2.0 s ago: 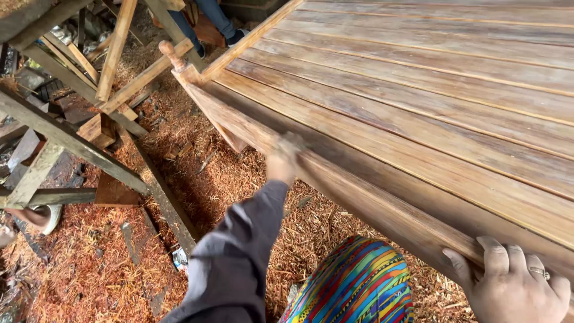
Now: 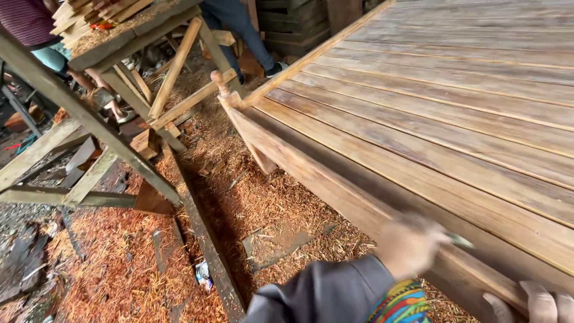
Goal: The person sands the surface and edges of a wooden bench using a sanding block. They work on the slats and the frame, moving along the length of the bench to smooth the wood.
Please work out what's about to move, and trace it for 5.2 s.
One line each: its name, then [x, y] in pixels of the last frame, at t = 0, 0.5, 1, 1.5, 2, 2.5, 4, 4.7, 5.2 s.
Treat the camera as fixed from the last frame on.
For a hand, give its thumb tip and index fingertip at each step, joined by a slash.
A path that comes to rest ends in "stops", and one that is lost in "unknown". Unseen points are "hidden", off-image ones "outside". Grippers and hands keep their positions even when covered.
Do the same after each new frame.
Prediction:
folded grey-green sandpaper: [456, 240] [392, 195] [497, 264] [330, 169] [359, 188] [372, 194] [368, 189] [379, 201] [348, 180]
left hand: [433, 239]/[445, 235] [393, 198]/[387, 199] [466, 252]/[485, 255] [320, 183]/[331, 163] [343, 191]/[357, 181] [354, 191]/[372, 186] [351, 196]/[355, 193] [359, 202]/[373, 187] [329, 189]/[336, 181]

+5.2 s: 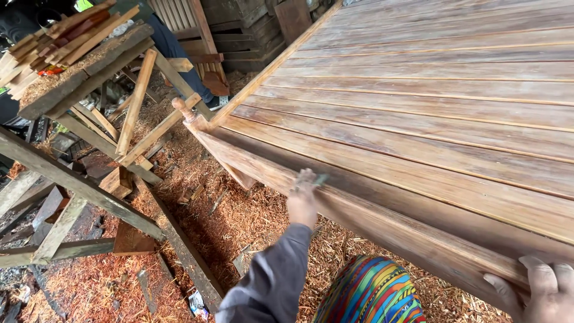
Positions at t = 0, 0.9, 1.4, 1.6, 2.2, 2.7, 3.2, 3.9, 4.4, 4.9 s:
folded grey-green sandpaper: [319, 180] [399, 217] [351, 191] [414, 226] [363, 218] [340, 200] [342, 193] [375, 211] [369, 207] [332, 185]
left hand: [303, 192]/[308, 183] [382, 214]/[393, 206] [339, 192]/[348, 189] [397, 222]/[409, 215] [347, 214]/[360, 205] [327, 202]/[335, 189] [328, 200]/[335, 185] [357, 207]/[367, 200] [348, 208]/[361, 198] [317, 188]/[328, 181]

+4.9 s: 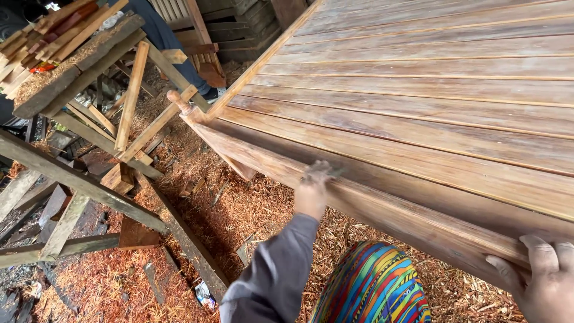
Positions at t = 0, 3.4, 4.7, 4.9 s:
folded grey-green sandpaper: [334, 172] [330, 214] [388, 243] [387, 244]
left hand: [319, 175]/[330, 168] [327, 210]/[328, 207] [386, 231]/[395, 238] [380, 234]/[385, 232]
right hand: [490, 257]/[528, 239] [450, 231]/[504, 221] [387, 240]/[394, 235] [388, 244]/[395, 241]

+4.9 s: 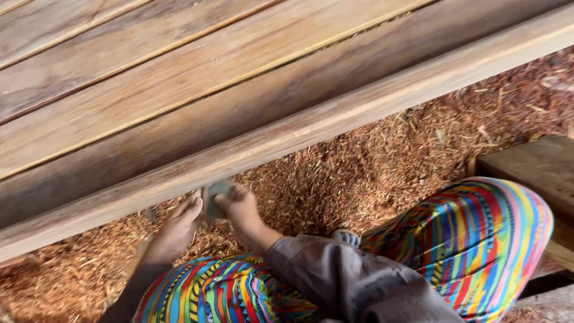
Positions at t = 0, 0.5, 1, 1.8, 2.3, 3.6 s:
folded grey-green sandpaper: [216, 199] [271, 167] [305, 155] [293, 161] [222, 173] [392, 103]
left hand: [199, 202]/[204, 189] [203, 192]/[168, 149] [204, 179]/[184, 156] [218, 180]/[179, 160] [211, 181]/[177, 159] [214, 187]/[165, 160]
right hand: [218, 198]/[219, 188] [271, 170]/[289, 166] [302, 165]/[318, 148] [274, 180]/[306, 155] [206, 214]/[233, 172] [345, 144]/[391, 111]

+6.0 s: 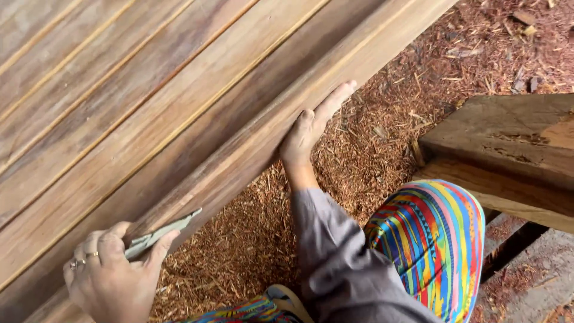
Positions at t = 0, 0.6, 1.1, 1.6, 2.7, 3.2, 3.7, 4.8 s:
folded grey-green sandpaper: [160, 234] [172, 224] [267, 143] [265, 147] [268, 147] [236, 174] [242, 148] [351, 43]
left hand: [172, 230]/[125, 225] [179, 232]/[127, 224] [168, 230]/[128, 219] [170, 229]/[128, 219] [174, 230]/[129, 218] [178, 230]/[130, 217] [171, 230]/[138, 214] [174, 238]/[143, 219]
right hand: [313, 118]/[347, 92] [180, 265]/[192, 214] [267, 168]/[297, 129] [260, 168]/[298, 129] [253, 174]/[294, 135] [219, 213]/[258, 160] [246, 166]/[256, 140] [357, 53]/[360, 39]

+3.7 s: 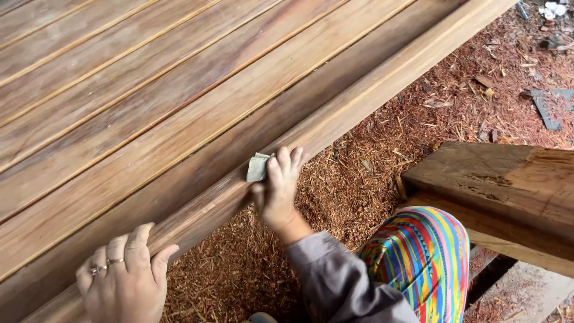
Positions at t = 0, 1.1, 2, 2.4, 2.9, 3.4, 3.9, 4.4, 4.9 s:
folded grey-green sandpaper: [258, 168] [362, 88] [282, 168] [269, 179] [302, 154] [342, 111] [289, 149] [291, 150] [317, 129]
left hand: [177, 243]/[146, 226] [180, 252]/[154, 230] [180, 257]/[153, 236] [179, 256]/[153, 235] [175, 257]/[150, 235] [173, 256]/[147, 236] stops
right hand: [259, 185]/[273, 162] [367, 96]/[369, 86] [283, 163]/[277, 159] [287, 168]/[268, 171] [312, 146]/[297, 144] [340, 114]/[324, 117] [294, 150]/[278, 146] [293, 155]/[285, 145] [318, 128]/[313, 130]

